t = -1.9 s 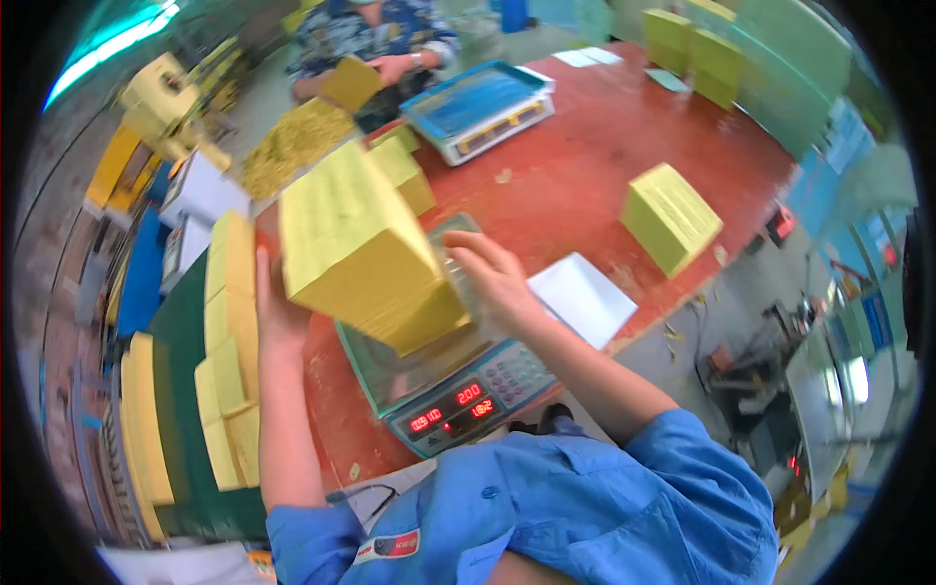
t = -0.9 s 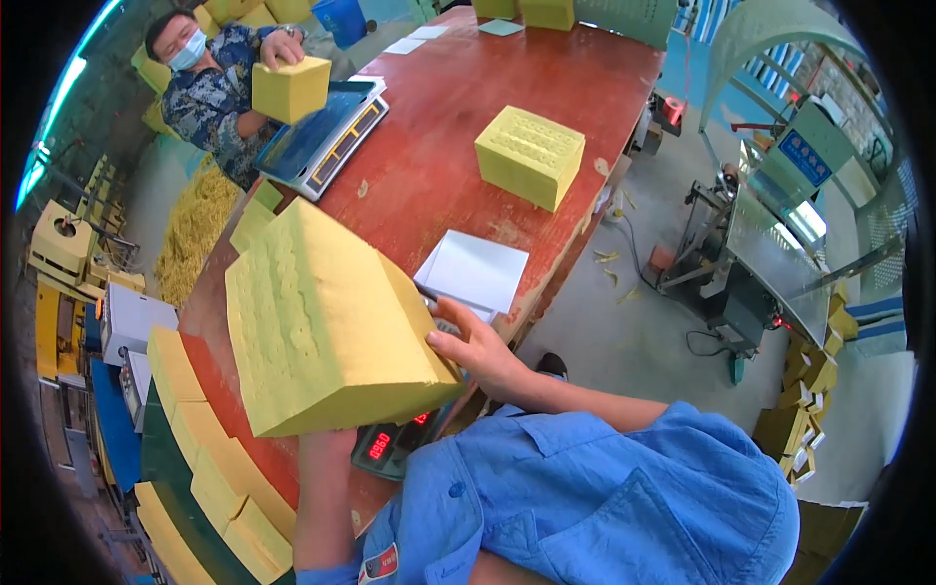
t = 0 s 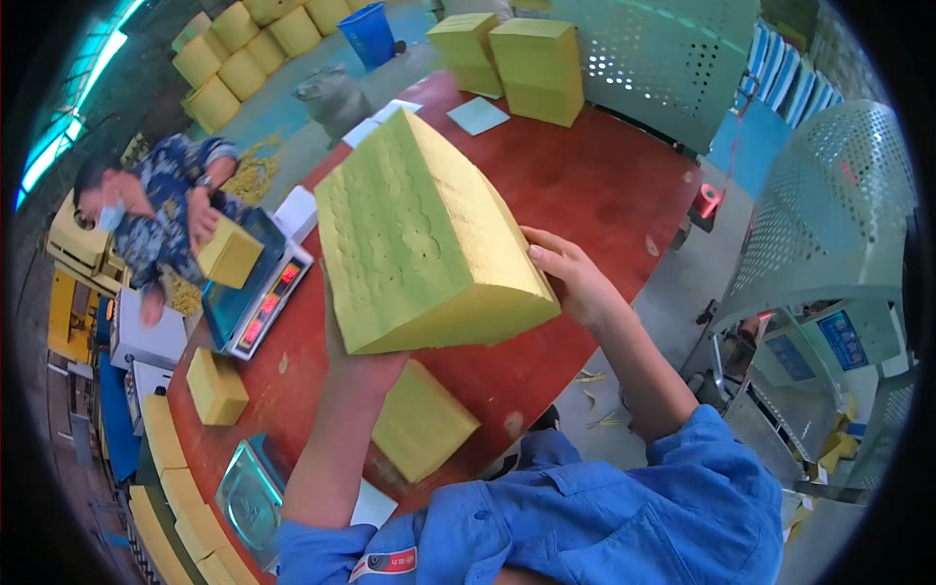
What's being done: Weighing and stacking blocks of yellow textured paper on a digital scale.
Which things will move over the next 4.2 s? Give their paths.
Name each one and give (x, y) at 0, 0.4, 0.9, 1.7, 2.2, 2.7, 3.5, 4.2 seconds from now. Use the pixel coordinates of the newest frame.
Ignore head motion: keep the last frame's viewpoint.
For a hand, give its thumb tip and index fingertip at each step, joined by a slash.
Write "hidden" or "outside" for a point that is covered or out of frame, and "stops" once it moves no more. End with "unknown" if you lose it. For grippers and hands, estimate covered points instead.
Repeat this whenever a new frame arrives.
tall stack of yellow paper: (427, 241) (494, 183) (524, 147) (496, 93) (502, 112) stops
yellow embossed paper block: (222, 579) (222, 579) (222, 579) (222, 579) (222, 579) (224, 580) outside hidden
left hand: (333, 270)/(376, 244) (432, 159)/(475, 164) (504, 164)/(525, 125) (540, 104)/(535, 64) (298, 446)/(272, 424) (240, 574)/(229, 576) outside/(241, 580) unknown
right hand: (532, 250)/(513, 235) (549, 169)/(529, 180) (577, 206)/(583, 208) (542, 150)/(553, 151) (549, 171)/(545, 179) (281, 541)/(293, 543) outside outside

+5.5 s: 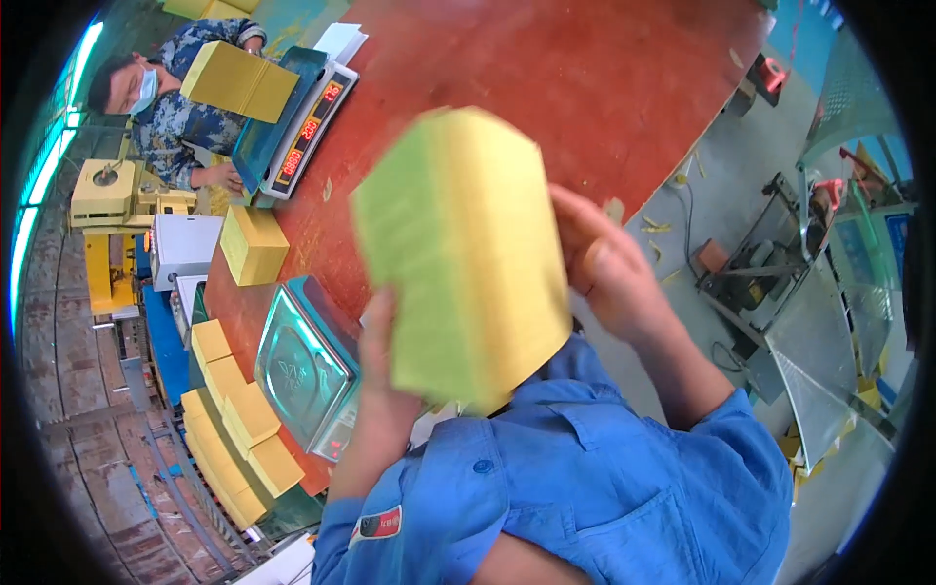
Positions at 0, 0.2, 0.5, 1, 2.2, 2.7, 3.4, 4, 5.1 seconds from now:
yellow embossed paper block: (462, 260) (544, 174) (546, 153) (574, 143) (557, 156) stops
yellow embossed paper block: (253, 244) (253, 244) (253, 244) (253, 244) (253, 244) (262, 234) (259, 374) (300, 434) (289, 466)
left hand: (419, 259)/(456, 236) (497, 190)/(515, 174) (525, 224)/(486, 171) (470, 239)/(396, 217) (225, 343)/(238, 329) (245, 237)/(259, 236) (247, 384)/(255, 374) (289, 454)/(295, 440) (271, 502)/(243, 491)
right hand: (585, 241)/(544, 196) (609, 138)/(571, 141) (597, 120)/(584, 123) (630, 117)/(612, 107) (292, 355)/(283, 345) (250, 234)/(268, 229) (243, 358)/(259, 341) (279, 430)/(286, 413) (317, 452)/(308, 451)

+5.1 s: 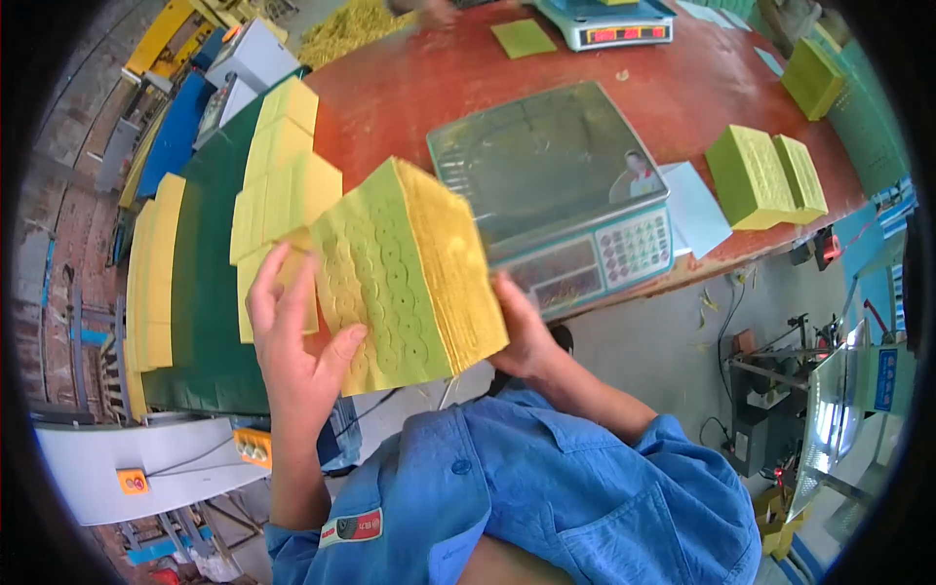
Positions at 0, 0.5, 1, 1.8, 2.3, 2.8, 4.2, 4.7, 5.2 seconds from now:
yellow embossed paper block: (747, 177) (747, 177) (747, 177) (748, 194) (753, 246) (764, 259) (640, 52) (523, 64) (515, 75)
yellow embossed paper block: (407, 278) (531, 120) (504, 116) (496, 136) stops
left hand: (346, 318)/(309, 258) (502, 164)/(519, 152) (426, 234)/(414, 203) (731, 159)/(713, 150) (760, 256)/(725, 245) (770, 255)/(730, 229) (476, 52)/(571, 68) (423, 55)/(478, 100) (441, 71)/(478, 103)
right hand: (499, 272)/(448, 276) (571, 78)/(566, 69) (536, 136)/(536, 110) (777, 234)/(766, 216) (772, 263)/(753, 259) (787, 272)/(771, 273) (720, 64)/(662, 37) (566, 21)/(554, 31) (540, 27)/(538, 64)

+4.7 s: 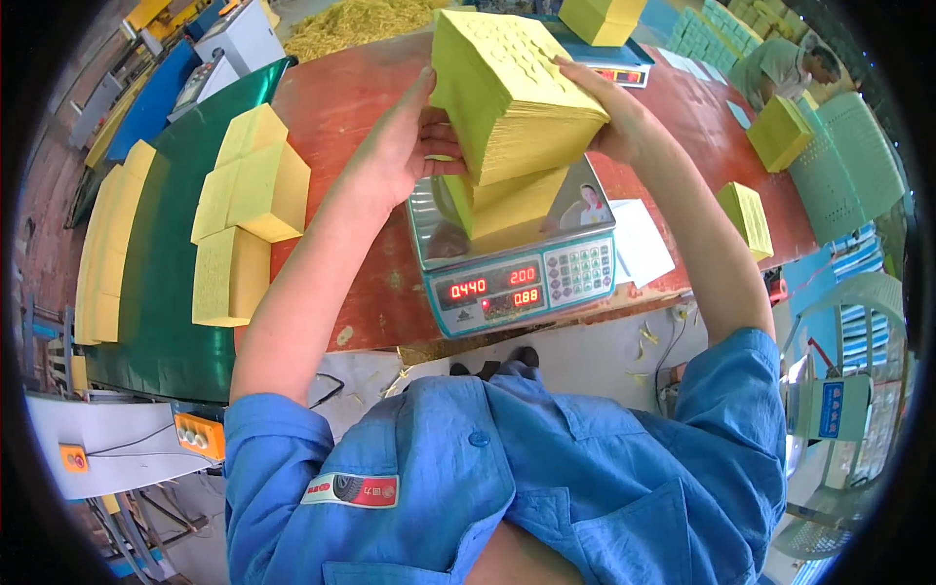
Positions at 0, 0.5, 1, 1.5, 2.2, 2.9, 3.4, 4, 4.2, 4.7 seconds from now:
yellow embossed paper block: (512, 95) (503, 103) (488, 100) (492, 83) (503, 95) stops
yellow embossed paper block: (509, 197) (509, 197) (509, 197) (499, 174) (494, 166) stops
left hand: (428, 71)/(465, 120) (441, 89)/(465, 123) (401, 107)/(421, 102) (458, 82)/(475, 74) (391, 99)/(408, 95) (341, 400)/(349, 390) (353, 416)/(362, 405) (230, 326)/(229, 320) (183, 277)/(173, 273) (218, 265)/(214, 259)
right hand: (559, 64)/(546, 70) (536, 66)/(525, 97) (589, 76)/(545, 92) (549, 67)/(511, 81) (573, 105)/(551, 102) (639, 341)/(624, 337) (611, 361)/(596, 362) (478, 382)/(467, 377) (429, 393)/(422, 388) (402, 370)/(397, 363)

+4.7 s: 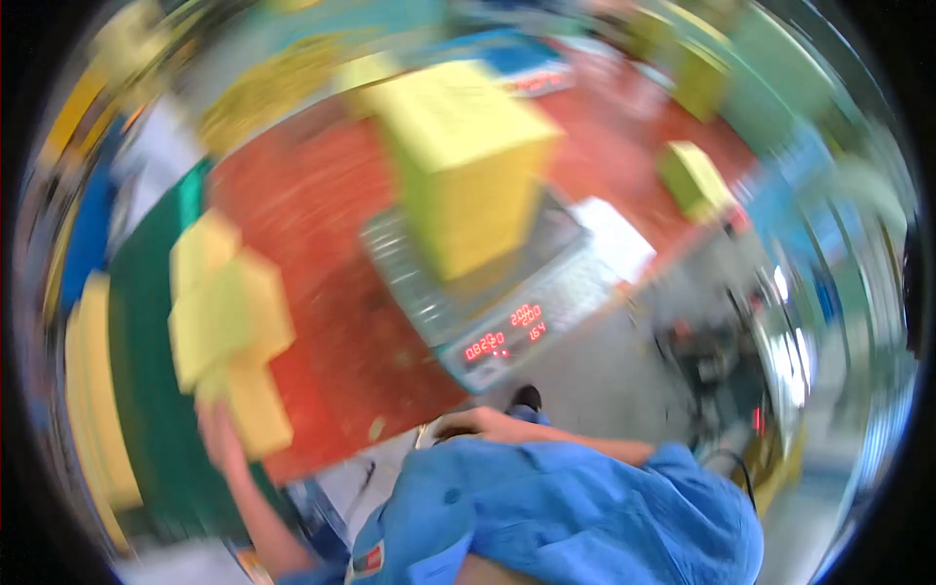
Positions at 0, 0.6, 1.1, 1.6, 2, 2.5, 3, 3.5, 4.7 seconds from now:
thin sheaf of yellow paper: hidden hidden (706, 173) (710, 173) (707, 177) (682, 209) (690, 209) (678, 236) (463, 80)
left hand: (217, 399)/(209, 392) (512, 320)/(525, 295) (690, 180)/(677, 185) (682, 194)/(669, 187) (686, 189)/(679, 189) (656, 217)/(655, 212) (660, 227)/(653, 226) (642, 275)/(622, 277) (400, 80)/(404, 96)
right hand: (447, 441)/(437, 435) (670, 286)/(662, 277) (710, 194)/(704, 194) (719, 199)/(727, 188) (716, 214)/(720, 203) (677, 233)/(674, 218) (683, 232)/(675, 215) (704, 253)/(706, 198) (507, 61)/(500, 75)

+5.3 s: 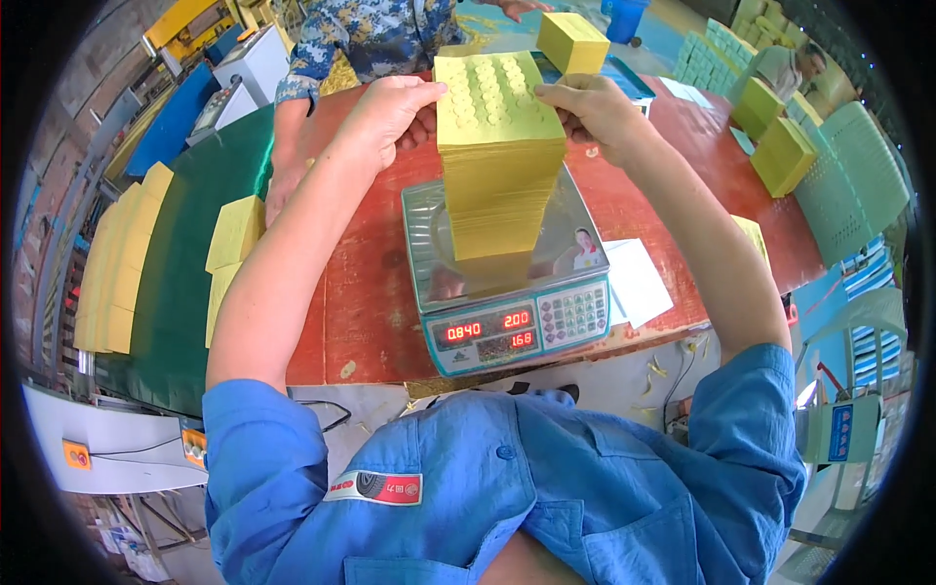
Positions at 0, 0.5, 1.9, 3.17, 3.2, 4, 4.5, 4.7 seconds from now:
left hand: (445, 88)/(438, 106) (441, 91)/(430, 109) (470, 370)/(472, 371) (718, 312)/(722, 299) (716, 314)/(722, 299) (725, 317)/(730, 295) (549, 369)/(547, 372) (487, 405)/(488, 406)
right hand: (537, 88)/(548, 108) (535, 92)/(540, 101) (766, 258)/(768, 250) (747, 294)/(735, 288) (746, 294)/(734, 289) (742, 294)/(734, 290) (575, 152)/(574, 151) (520, 133)/(518, 127)

